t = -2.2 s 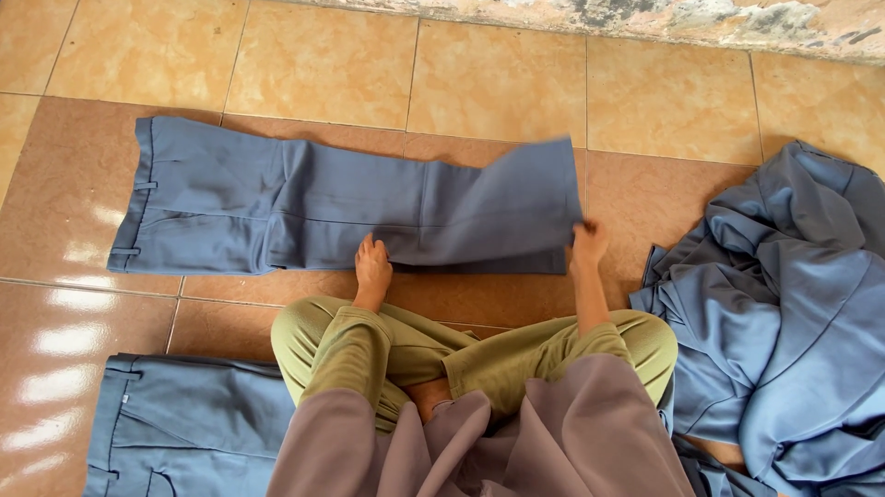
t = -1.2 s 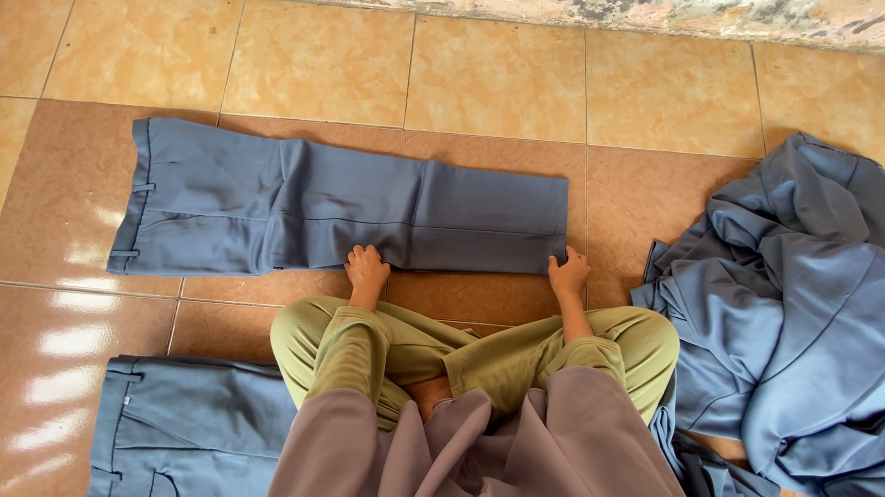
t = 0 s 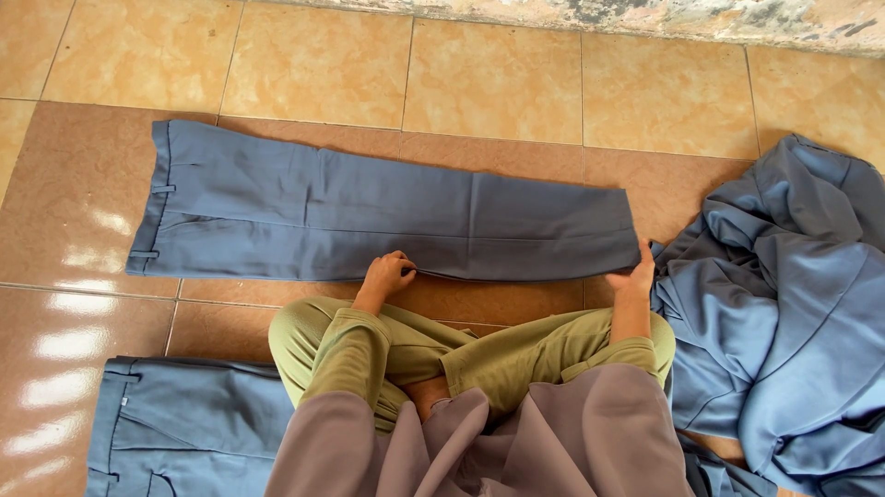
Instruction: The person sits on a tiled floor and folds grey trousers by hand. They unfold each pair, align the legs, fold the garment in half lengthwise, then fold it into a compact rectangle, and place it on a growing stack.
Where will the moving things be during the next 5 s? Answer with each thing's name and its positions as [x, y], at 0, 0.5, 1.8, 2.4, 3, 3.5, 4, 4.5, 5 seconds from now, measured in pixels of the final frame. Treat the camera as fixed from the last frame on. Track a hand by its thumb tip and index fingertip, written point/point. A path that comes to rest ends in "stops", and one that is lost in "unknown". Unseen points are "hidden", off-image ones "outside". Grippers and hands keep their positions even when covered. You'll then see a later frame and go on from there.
grey-blue trousers: [380, 214] [380, 212] [368, 217] [361, 217] [338, 211] [335, 211] [334, 211] [424, 221] [437, 222]
left hand: [415, 273]/[414, 270] [418, 276]/[379, 235] [436, 265]/[431, 252] [475, 256]/[468, 250] [362, 242]/[352, 240] [357, 252]/[347, 241] [365, 253]/[349, 237] [410, 255]/[411, 243] [396, 253]/[362, 235]
right hand: [642, 232]/[627, 238] [618, 250]/[612, 255] [519, 261]/[517, 257] [494, 286]/[493, 253] [508, 270]/[517, 249] [496, 275]/[496, 263] [505, 271]/[500, 263] [598, 260]/[601, 262] [593, 254]/[585, 264]

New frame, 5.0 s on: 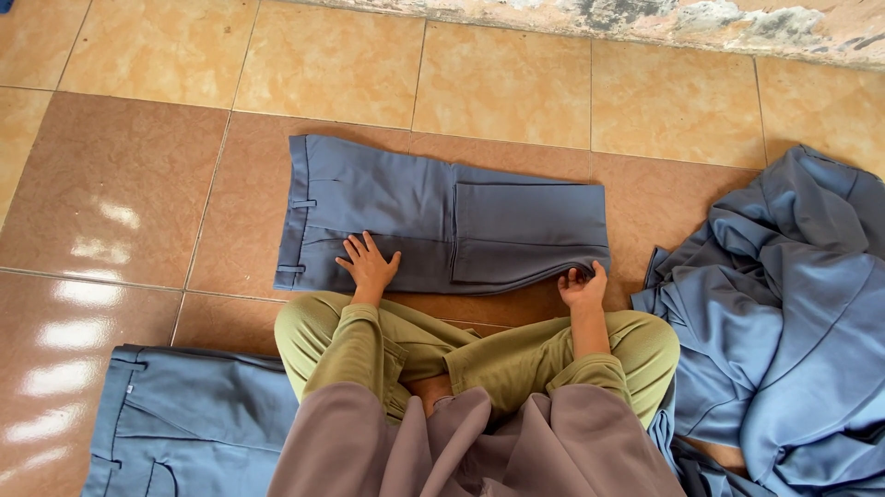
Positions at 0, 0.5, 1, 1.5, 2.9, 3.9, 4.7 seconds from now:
grey-blue trousers: [440, 224] [496, 224] [501, 227] [482, 228] [474, 223] [461, 214] [470, 218]
left hand: [398, 252]/[365, 234] [421, 254]/[410, 234] [426, 270]/[405, 236] [388, 249]/[362, 242] [454, 231]/[448, 213] [413, 254]/[420, 236] [413, 265]/[404, 236]
right hand: [595, 260]/[587, 270] [681, 247]/[662, 242] [639, 227]/[655, 223] [532, 281]/[518, 260] [498, 283]/[502, 249] [495, 293]/[508, 292] [493, 295]/[503, 272]

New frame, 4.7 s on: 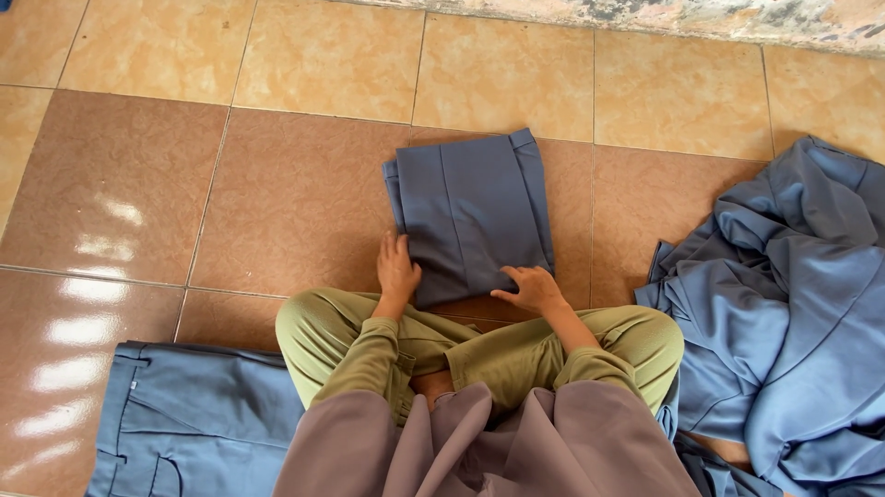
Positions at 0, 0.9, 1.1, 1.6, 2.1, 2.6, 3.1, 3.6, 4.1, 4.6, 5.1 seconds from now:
grey-blue trousers: [470, 217] [472, 211] [473, 211] [475, 211] [474, 211] [472, 219] [473, 218] [473, 217] [473, 220] [472, 217] [547, 172]
left hand: [413, 264]/[404, 236] [410, 251]/[394, 245] [414, 256]/[400, 249] [416, 257]/[398, 239] [423, 262]/[407, 243] [422, 275]/[409, 273] [424, 280]/[408, 273] [415, 268]/[405, 263] [420, 275]/[397, 275] [442, 268]/[430, 224] [525, 228]/[536, 222]
right hand: [494, 294]/[504, 271] [517, 271]/[527, 260] [519, 271]/[524, 262] [519, 271]/[527, 259] [518, 270]/[527, 258] [520, 279]/[525, 282] [517, 284]/[523, 285] [521, 270]/[526, 265] [525, 273]/[546, 262] [516, 269]/[524, 249] [523, 216]/[524, 184]

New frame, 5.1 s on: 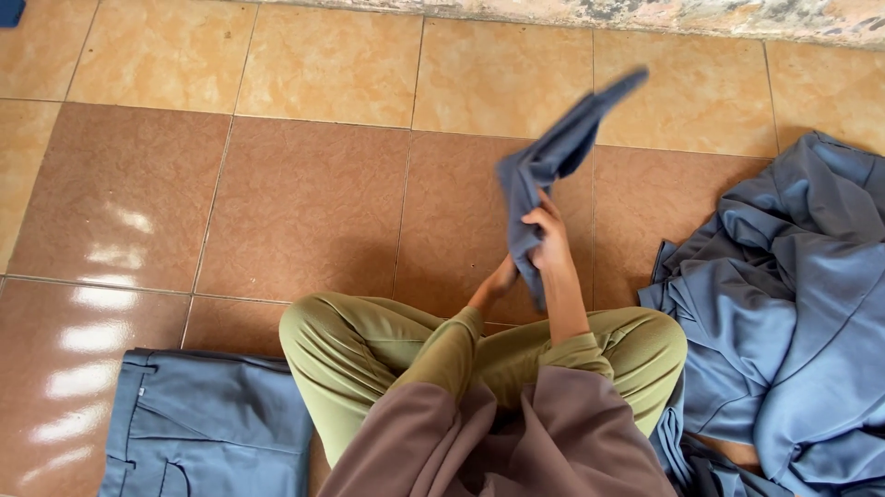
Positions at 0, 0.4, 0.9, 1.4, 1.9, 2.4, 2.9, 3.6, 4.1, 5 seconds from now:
grey-blue trousers: [546, 173] [494, 214] [495, 214] [472, 214] [469, 214] [471, 213] [472, 213] [478, 233] [477, 233] [433, 212]
left hand: [526, 229]/[538, 223] [404, 239]/[414, 241] [429, 254]/[423, 254] [401, 252]/[401, 253] [391, 249]/[391, 250] [401, 251]/[400, 259] [407, 251]/[388, 251] [429, 239]/[408, 240] [419, 209]/[415, 222] [332, 218]/[353, 208]
right hand: [522, 217]/[524, 185] [428, 290]/[438, 268] [535, 255]/[545, 246] [529, 263]/[546, 251] [534, 254]/[539, 255] [539, 249]/[545, 261] [523, 263]/[548, 255] [525, 254]/[548, 245] [527, 219]/[531, 227] [538, 205]/[524, 194]

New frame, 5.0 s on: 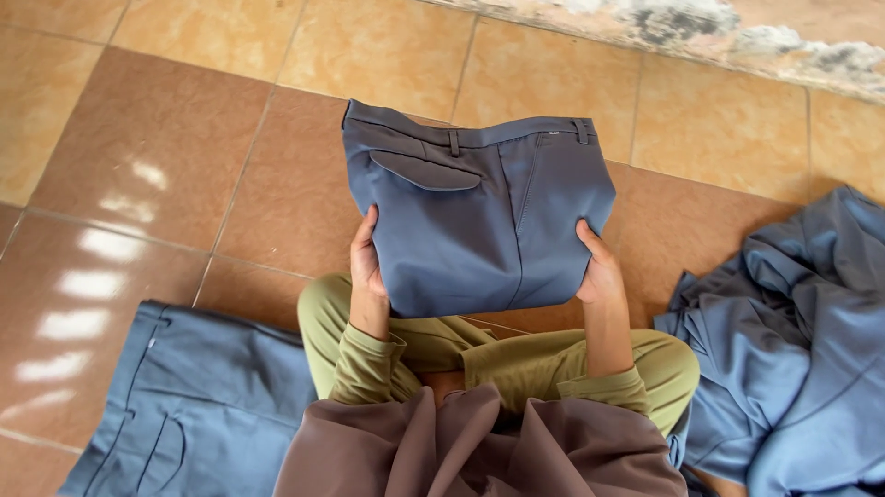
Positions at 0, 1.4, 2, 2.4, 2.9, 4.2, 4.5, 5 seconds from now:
grey-blue trousers: [477, 214] [210, 412] [213, 420] [208, 425] [192, 436] [198, 422] stops
left hand: [377, 206]/[397, 198] [196, 480]/[200, 491] [220, 493]/[217, 490] outside/[240, 494] [197, 481]/outside [225, 422]/[186, 439] [216, 415]/[169, 433] [235, 305]/[174, 302]
right hand: [583, 222]/[568, 209] [271, 342]/[278, 322] [277, 354]/[279, 333] [276, 355]/[266, 322] [230, 386]/[197, 350] unknown

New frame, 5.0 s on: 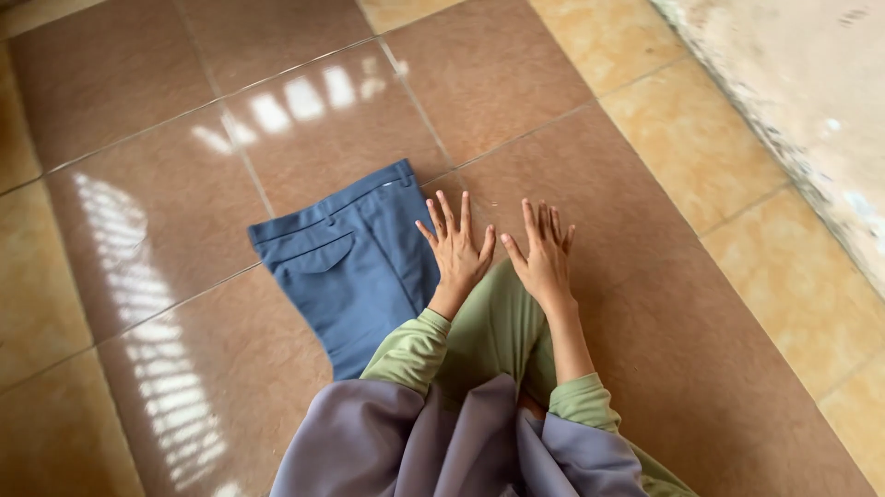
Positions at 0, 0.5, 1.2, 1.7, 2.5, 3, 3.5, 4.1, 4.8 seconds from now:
left hand: [492, 230]/[466, 193] [663, 297]/[657, 248] outside outside outside outside outside outside [718, 426]/[738, 434]
right hand: [505, 237]/[525, 200] [693, 326]/[739, 308] outside outside outside outside outside outside outside

